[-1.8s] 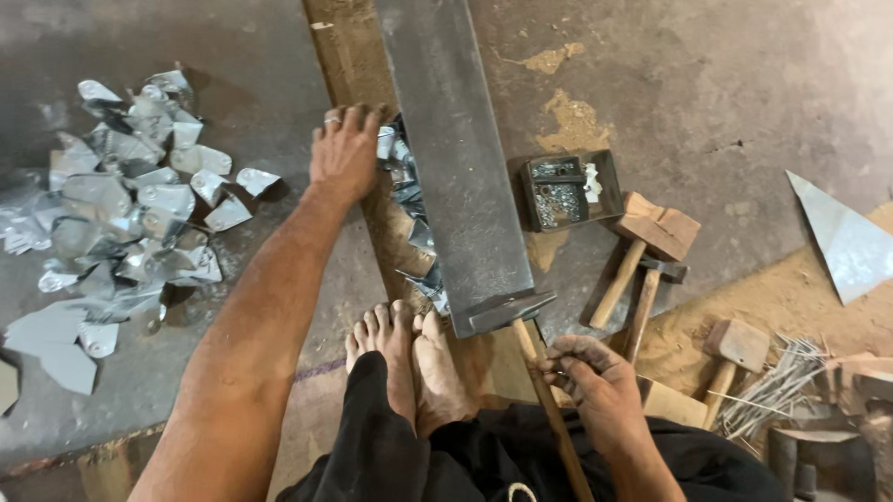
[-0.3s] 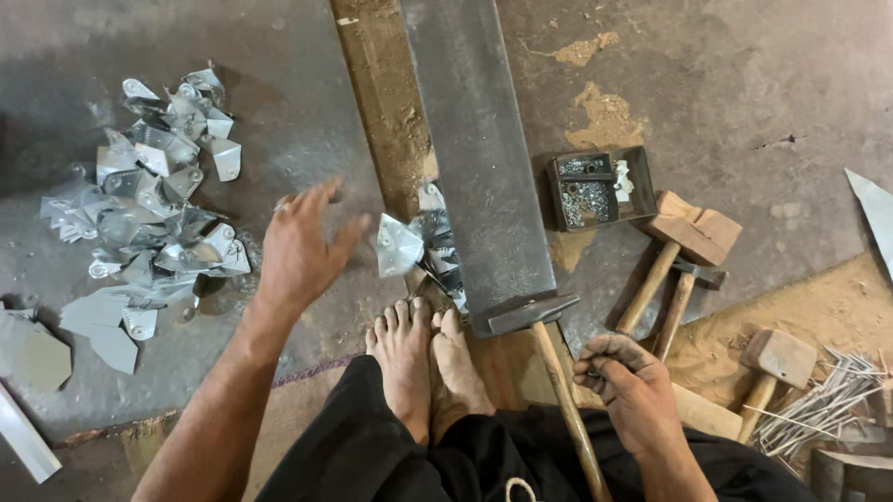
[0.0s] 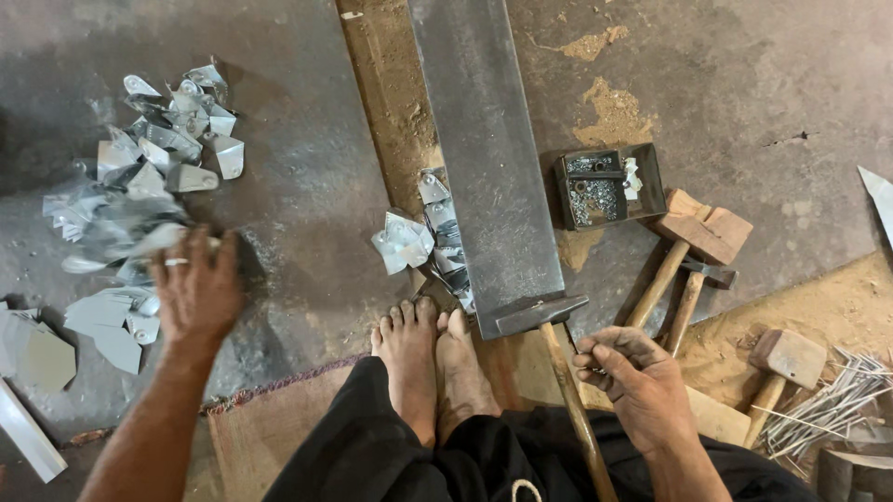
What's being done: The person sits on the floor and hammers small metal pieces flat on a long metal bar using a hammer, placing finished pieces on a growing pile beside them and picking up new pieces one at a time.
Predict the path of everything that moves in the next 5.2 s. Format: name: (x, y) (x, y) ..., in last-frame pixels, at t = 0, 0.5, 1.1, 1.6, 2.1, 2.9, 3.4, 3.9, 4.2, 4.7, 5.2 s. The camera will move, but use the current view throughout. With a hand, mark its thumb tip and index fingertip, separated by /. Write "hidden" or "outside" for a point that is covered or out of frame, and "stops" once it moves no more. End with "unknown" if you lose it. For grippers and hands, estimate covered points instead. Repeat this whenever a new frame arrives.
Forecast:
steel hammer with wooden handle: (557, 358) (557, 358) (557, 358) (557, 358) (588, 306) (563, 283) (720, 370) (580, 377) stops
small folded sheet-metal corner piece: (403, 244) (402, 250) (478, 207) (504, 224) (510, 235) (513, 240) (514, 238) (505, 236) (501, 234) (471, 195) (505, 222)
heap of shiny sheet-metal pieces: (139, 202) (158, 200) stops
left hand: (227, 260)/(233, 221) (381, 256)/(369, 246) (470, 197)/(465, 185) (492, 217)/(484, 208) (499, 230)/(490, 225) (496, 238)/(498, 234) (496, 241)/(495, 235) (508, 225)/(534, 211) (485, 226)/(483, 217) (461, 201)/(448, 206) (491, 222)/(483, 213)
right hand: (606, 350)/(600, 339) (583, 312)/(570, 300) (508, 245)/(511, 236) (568, 388)/(592, 363) (605, 375)/(605, 366) (589, 346)/(605, 334) (623, 360)/(617, 367) (624, 382)/(610, 367) (632, 326)/(626, 317) (501, 239)/(519, 242) (595, 313)/(603, 329)

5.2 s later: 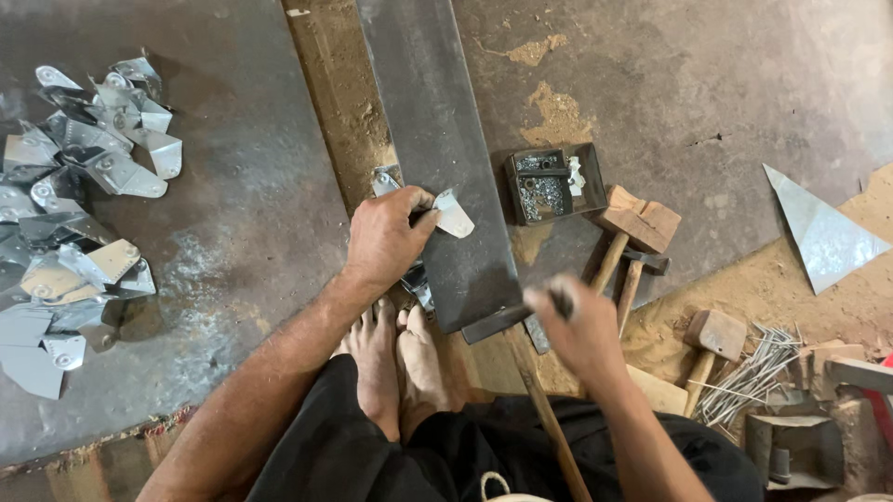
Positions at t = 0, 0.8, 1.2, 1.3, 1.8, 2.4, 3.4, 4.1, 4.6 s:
steel hammer with wooden handle: (523, 363) (535, 285) (521, 273) (503, 267) (502, 265) (503, 265) (506, 324) (510, 346) (510, 346)
small folded sheet-metal corner piece: (451, 213) (455, 225) (455, 225) (453, 225) (456, 226) (456, 224) (276, 187) (146, 210) (146, 210)
small folded sheet-metal corner piece: hidden hidden hidden hidden hidden hidden (369, 245) (358, 213) (413, 188)
left hand: (437, 213)/(430, 205) (437, 221)/(430, 217) (436, 217)/(429, 218) (437, 222)/(432, 218) (438, 221)/(434, 218) (436, 223)/(435, 218) (275, 195)/(249, 181) (355, 212)/(349, 200) (402, 187)/(392, 182)
right hand: (537, 299)/(545, 314) (533, 321)/(543, 316) (528, 321)/(535, 316) (523, 317)/(537, 311) (523, 314)/(539, 306) (523, 314)/(536, 306) (528, 359)/(521, 371) (539, 307)/(545, 308) (448, 238)/(463, 236)

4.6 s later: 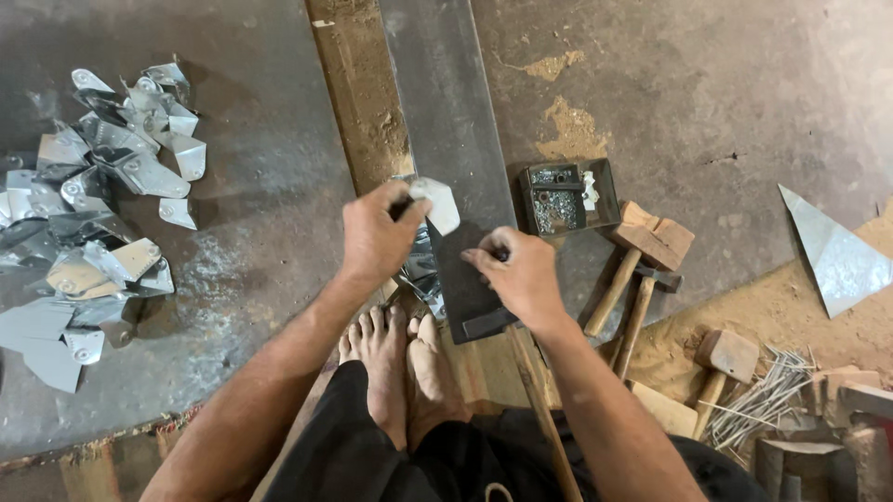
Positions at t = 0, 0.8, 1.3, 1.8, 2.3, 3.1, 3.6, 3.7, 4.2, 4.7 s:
steel hammer with wooden handle: (526, 365) (526, 356) (551, 307) (513, 290) (518, 287) (703, 393) (809, 425) (785, 389) (534, 322) (517, 365)
small folded sheet-metal corner piece: (435, 204) (462, 238) (463, 241) (465, 243) (466, 242) (464, 244) (449, 222) (446, 218) (432, 199) (438, 208)
left hand: (425, 202)/(415, 198) (451, 233)/(441, 227) (451, 234)/(444, 231) (449, 238)/(448, 234) (449, 240)/(447, 236) (447, 241)/(442, 240) (439, 227)/(452, 218) (468, 218)/(486, 205) (423, 199)/(414, 182) (427, 211)/(420, 196)
right hand: (467, 254)/(482, 252) (533, 424)/(553, 413) (549, 354)/(554, 345) (537, 349)/(547, 341) (541, 346)/(554, 338) (624, 389)/(604, 371) (734, 377)/(745, 349) outside (527, 396)/(534, 396) (564, 307)/(554, 297)

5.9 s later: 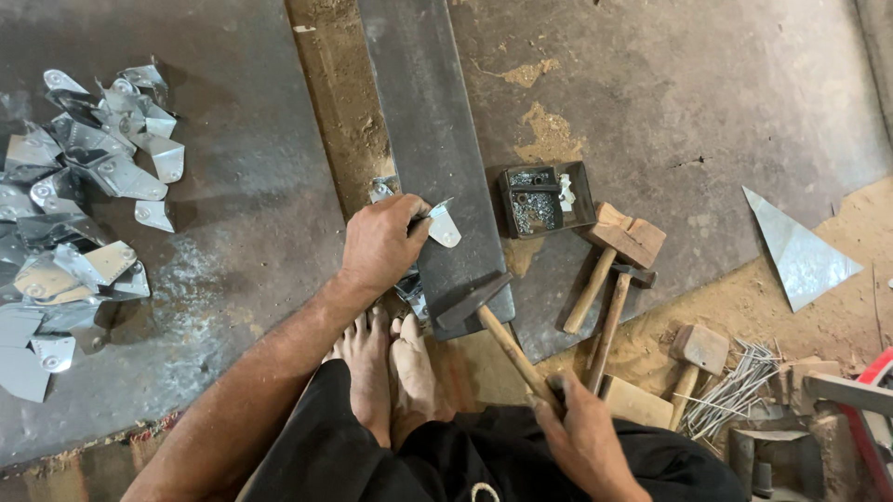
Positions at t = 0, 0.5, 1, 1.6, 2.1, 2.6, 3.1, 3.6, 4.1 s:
steel hammer with wooden handle: (504, 339) (511, 282) (556, 270) (501, 347) (506, 358) (506, 358) (506, 358) (513, 348) (496, 288)
small folded sheet-metal corner piece: (442, 224) (444, 230) (445, 230) (238, 196) (199, 169) stops
small folded sheet-metal corner piece: hidden hidden hidden (370, 240) (380, 253) (411, 309) (437, 212) (439, 240) (441, 244)
left hand: (429, 222)/(423, 213) (431, 222)/(424, 219) (428, 223)/(425, 218) (259, 203)/(233, 181) (368, 250)/(362, 254) (396, 302)/(399, 298) (423, 211)/(416, 201) (424, 236)/(420, 227) (424, 243)/(422, 235)
right hand: (532, 399)/(548, 390) (526, 344)/(530, 337) (575, 339)/(558, 341) (525, 390)/(524, 402) (554, 355)/(547, 350) (484, 268)/(480, 264) (496, 252)/(493, 246) (530, 402)/(539, 385) (516, 341)/(524, 321)

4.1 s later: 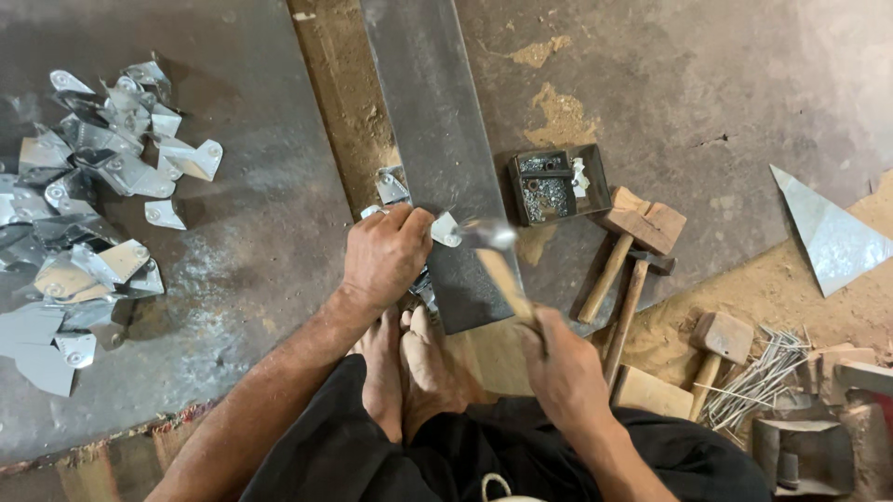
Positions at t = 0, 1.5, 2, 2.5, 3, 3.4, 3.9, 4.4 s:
steel hammer with wooden handle: (502, 276) (572, 262) (531, 320) (528, 365) (528, 365) (528, 365) (534, 348) (509, 276)
small folded sheet-metal corner piece: (445, 230) (450, 227) (452, 236) (454, 245) (424, 195) (455, 222) (460, 235) (460, 237)
left hand: (429, 230)/(426, 221) (428, 231)/(422, 228) (425, 218)/(437, 208) (445, 231)/(448, 217) (411, 195)/(400, 194) (443, 216)/(436, 208) (447, 227)/(439, 224) (444, 233)/(442, 226)
right hand: (526, 330)/(534, 309) (572, 317)/(568, 316) (539, 374)/(539, 394) (583, 323)/(578, 313) (466, 238)/(470, 227) (538, 266)/(539, 260) (546, 392)/(555, 379) (525, 326)/(537, 318)

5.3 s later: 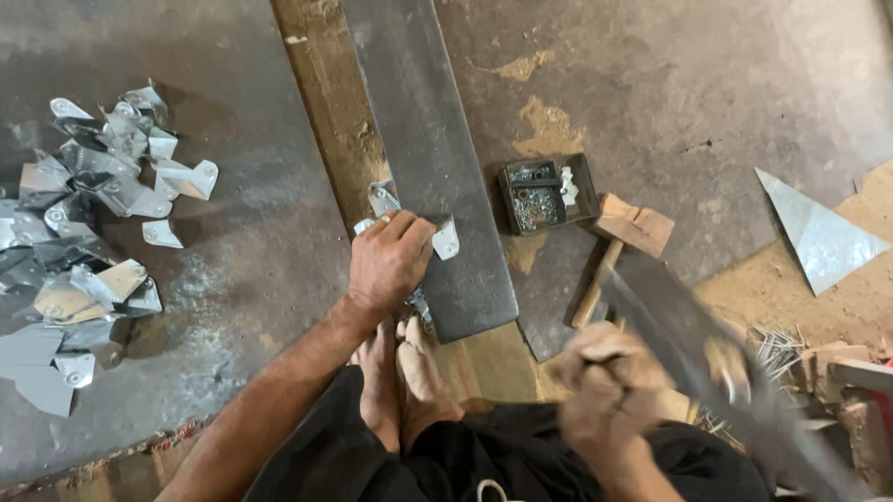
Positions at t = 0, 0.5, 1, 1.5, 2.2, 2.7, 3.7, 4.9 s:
steel hammer with wooden handle: (656, 363) (512, 356) (512, 356) (512, 356) (512, 356) (509, 334) (673, 384) (517, 371)
small folded sheet-metal corner piece: (445, 238) (220, 218) (202, 222) stops
small folded sheet-metal corner piece: (364, 226) (364, 226) (365, 251) (425, 209) (433, 226) (436, 236) (437, 239) (388, 206)
left hand: (432, 237)/(426, 236) (308, 225)/(287, 197) (352, 241)/(354, 246) (412, 239)/(404, 212) (423, 220)/(412, 213) (424, 233)/(418, 227) (424, 236)/(423, 229) (376, 211)/(369, 212)
right hand: (599, 363)/(582, 349) (540, 353)/(535, 360) (535, 392)/(519, 385) (512, 280)/(505, 274) (520, 291)/(521, 298) (522, 381)/(524, 377) (600, 358)/(582, 349) (465, 255)/(461, 251)

